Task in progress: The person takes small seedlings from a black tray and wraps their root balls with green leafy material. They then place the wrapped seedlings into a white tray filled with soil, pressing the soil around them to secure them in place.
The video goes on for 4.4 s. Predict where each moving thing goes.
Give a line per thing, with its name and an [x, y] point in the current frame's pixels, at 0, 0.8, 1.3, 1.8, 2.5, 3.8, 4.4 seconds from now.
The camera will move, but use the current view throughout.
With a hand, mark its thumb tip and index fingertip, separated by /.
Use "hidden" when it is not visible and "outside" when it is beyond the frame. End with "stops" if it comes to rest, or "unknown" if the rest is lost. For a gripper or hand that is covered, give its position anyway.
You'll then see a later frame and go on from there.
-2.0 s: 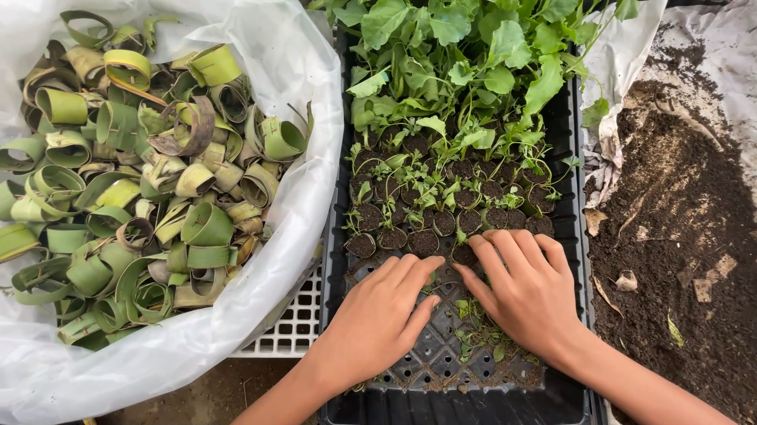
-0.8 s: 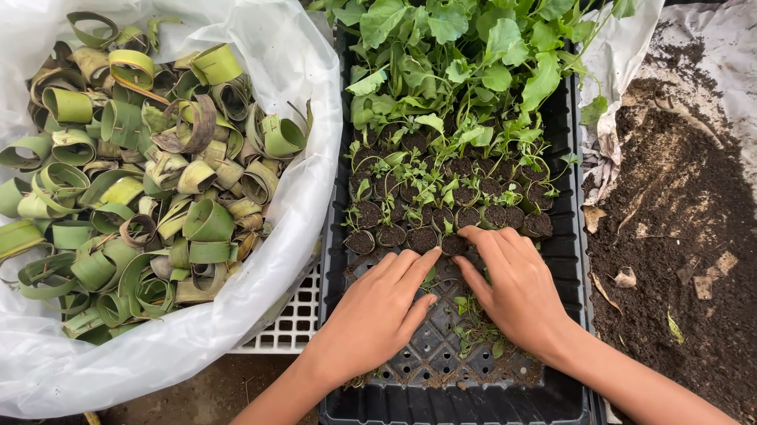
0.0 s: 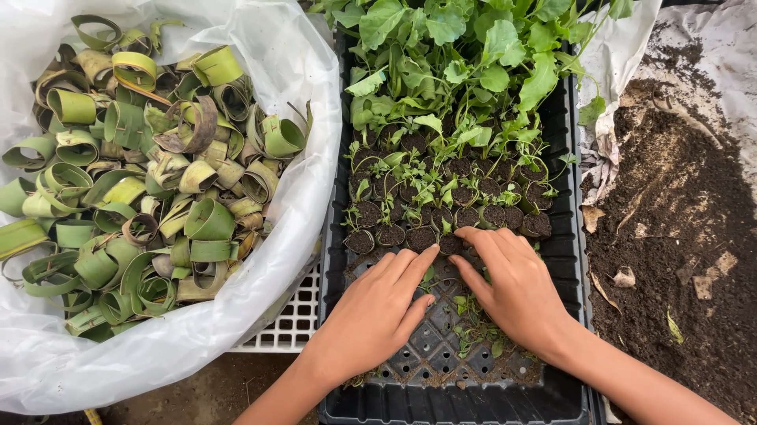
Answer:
left hand: [434, 297]/[436, 247] [430, 295]/[442, 244] [427, 294]/[448, 243] [426, 287]/[447, 239] [424, 287]/[444, 242] [133, 275]/[127, 231] [196, 263]/[158, 243]
right hand: [456, 262]/[460, 234] [457, 280]/[458, 232] [459, 296]/[456, 243] [463, 289]/[460, 240] [460, 290]/[456, 240] [200, 257]/[189, 223] [191, 239]/[158, 192]

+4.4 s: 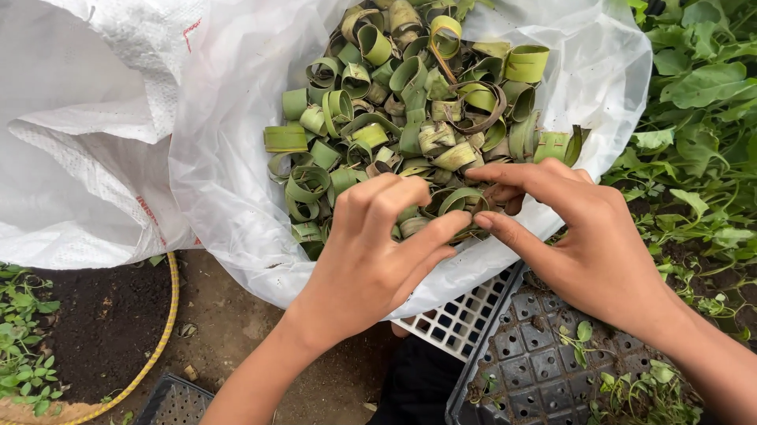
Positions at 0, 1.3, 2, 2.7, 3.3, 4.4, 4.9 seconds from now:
rolled green leaf ring: [464, 208] outside outside outside outside stops
left hand: [457, 243]/[459, 216] outside outside outside [651, 399]/[660, 396] outside outside
right hand: [482, 224]/[470, 169] outside outside outside outside outside outside

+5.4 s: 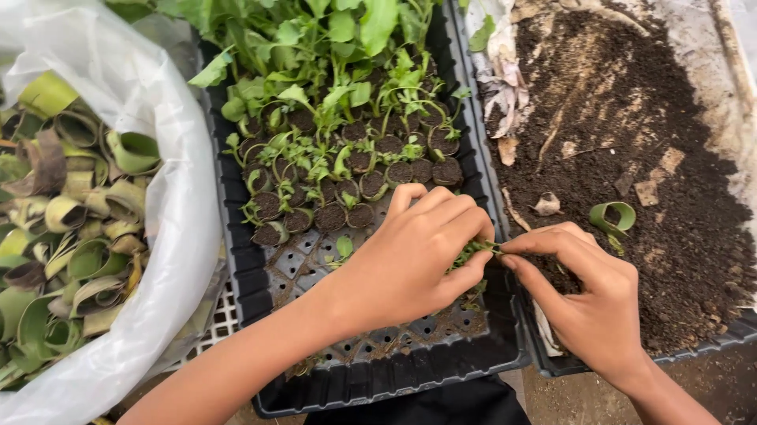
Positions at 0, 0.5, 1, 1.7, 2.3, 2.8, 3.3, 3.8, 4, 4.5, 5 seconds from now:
small bare-root seedling: [485, 247] [613, 232] [635, 225] [624, 237] stops
left hand: [488, 253]/[477, 248] [643, 237]/[645, 222] [658, 210]/[653, 210] [624, 211]/[630, 209] [613, 210]/[625, 202] [616, 209]/[626, 201] [618, 209]/[634, 193] [595, 203]/[638, 184] [591, 203]/[635, 180] [589, 210]/[617, 202] [594, 208]/[624, 199]
right hand: [508, 257]/[507, 252] [637, 235]/[641, 225] [652, 238]/[666, 212] [646, 275]/[643, 252] [656, 231]/[665, 199] [613, 296]/[632, 249] [628, 295]/[626, 268] [659, 223]/[654, 201] [659, 220]/[657, 188] [610, 291]/[614, 258] [607, 321]/[591, 272]

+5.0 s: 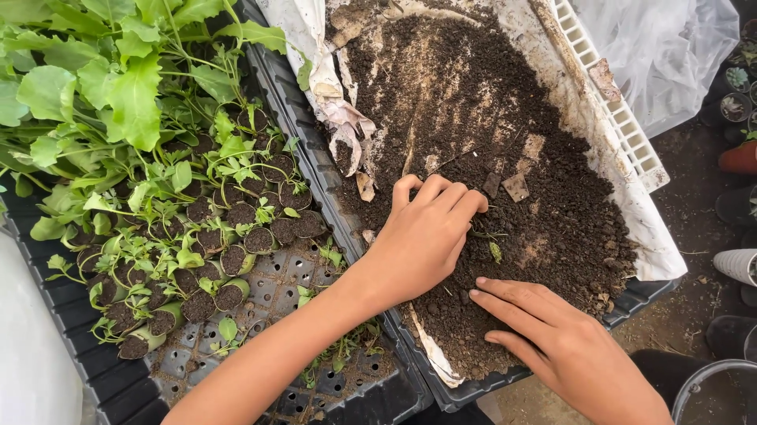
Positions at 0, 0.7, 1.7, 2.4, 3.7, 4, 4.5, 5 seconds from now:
left hand: [456, 227]/[479, 213] [461, 226]/[481, 203] [460, 221]/[472, 211] [455, 224]/[478, 200] stops
right hand: [491, 342]/[467, 294] [506, 251]/[495, 240] [490, 272]/[492, 205] [492, 265]/[478, 214] [502, 278]/[510, 214] [498, 328]/[500, 253] [511, 322]/[491, 278] [529, 310]/[513, 282]

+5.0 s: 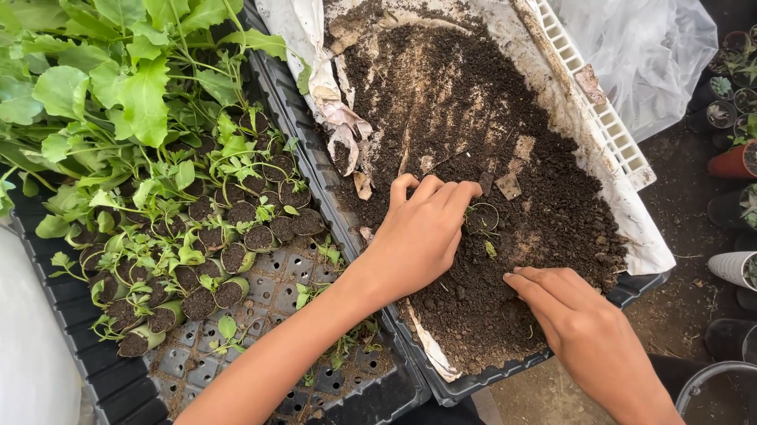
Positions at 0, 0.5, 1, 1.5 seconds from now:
right hand: [522, 303]/[506, 276] [508, 242]/[492, 223] [486, 255]/[477, 202] [480, 264]/[475, 203]

